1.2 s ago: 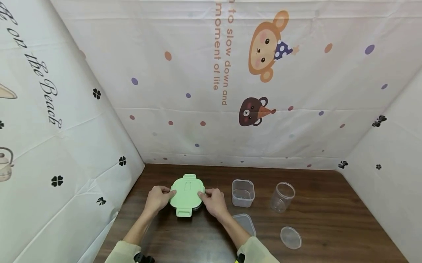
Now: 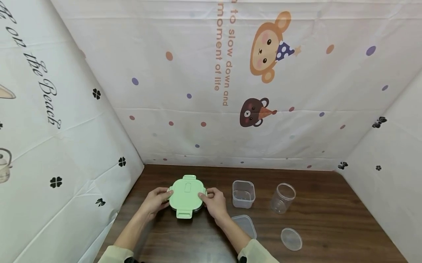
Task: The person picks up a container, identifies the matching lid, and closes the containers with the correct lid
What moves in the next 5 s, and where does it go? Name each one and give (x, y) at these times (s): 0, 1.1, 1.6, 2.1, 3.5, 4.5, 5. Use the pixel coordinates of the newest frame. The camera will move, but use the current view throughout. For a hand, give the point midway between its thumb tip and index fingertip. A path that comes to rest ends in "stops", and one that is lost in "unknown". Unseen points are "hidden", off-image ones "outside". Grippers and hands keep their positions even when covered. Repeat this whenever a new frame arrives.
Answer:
right hand: (202, 195) (206, 194) (206, 195) (208, 194) (207, 195) (208, 201) (205, 202)

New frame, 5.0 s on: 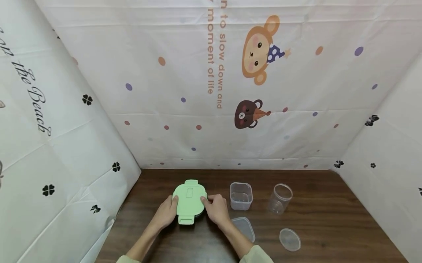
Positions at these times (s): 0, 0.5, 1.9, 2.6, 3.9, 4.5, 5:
left hand: (174, 197) (176, 199) (172, 222) (171, 221) (173, 199) (170, 198) (167, 200)
right hand: (203, 205) (203, 200) (200, 190) (199, 188) (203, 201) stops

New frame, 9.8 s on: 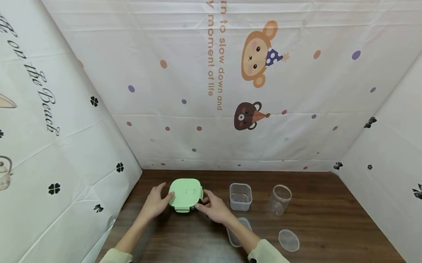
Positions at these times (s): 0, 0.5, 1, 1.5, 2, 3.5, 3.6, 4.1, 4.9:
left hand: (170, 190) (191, 195) (200, 197) (206, 199) (213, 202) (228, 232) (229, 232) (230, 234) (231, 236)
right hand: (200, 199) (208, 209) (233, 206) (241, 208) (244, 207) (249, 224) (249, 225) (250, 230) (250, 233)

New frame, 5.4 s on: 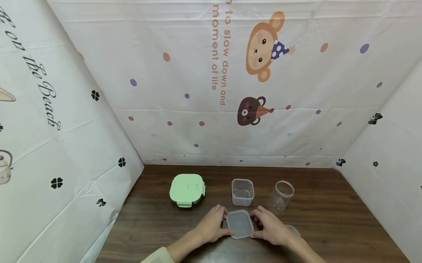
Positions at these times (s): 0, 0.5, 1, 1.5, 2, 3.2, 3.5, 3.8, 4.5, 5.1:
clear square plastic lid: (240, 224) (239, 224) (239, 223) (239, 212) (236, 210) (237, 221) (238, 222) (237, 218) (236, 197) (237, 201)
left hand: (232, 227) (232, 227) (231, 222) (225, 212) (223, 208) (226, 212) (225, 217) (226, 215) (224, 198) (226, 202)
right hand: (250, 229) (252, 229) (252, 226) (251, 213) (249, 218) (252, 229) (252, 230) (252, 225) (252, 201) (251, 205)

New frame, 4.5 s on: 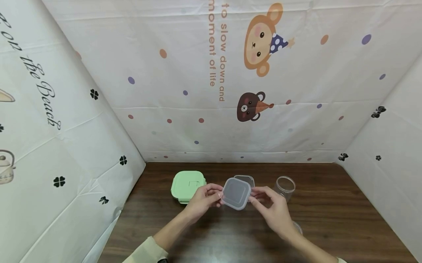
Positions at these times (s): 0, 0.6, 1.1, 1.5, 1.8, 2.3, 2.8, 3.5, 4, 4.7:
clear square plastic lid: (236, 194) (237, 198) (240, 194) (242, 186) stops
left hand: (224, 195) (226, 199) (229, 197) (232, 189) stops
right hand: (252, 197) (251, 202) (254, 196) (256, 186) (257, 182) (257, 181) (257, 182) (257, 183) stops

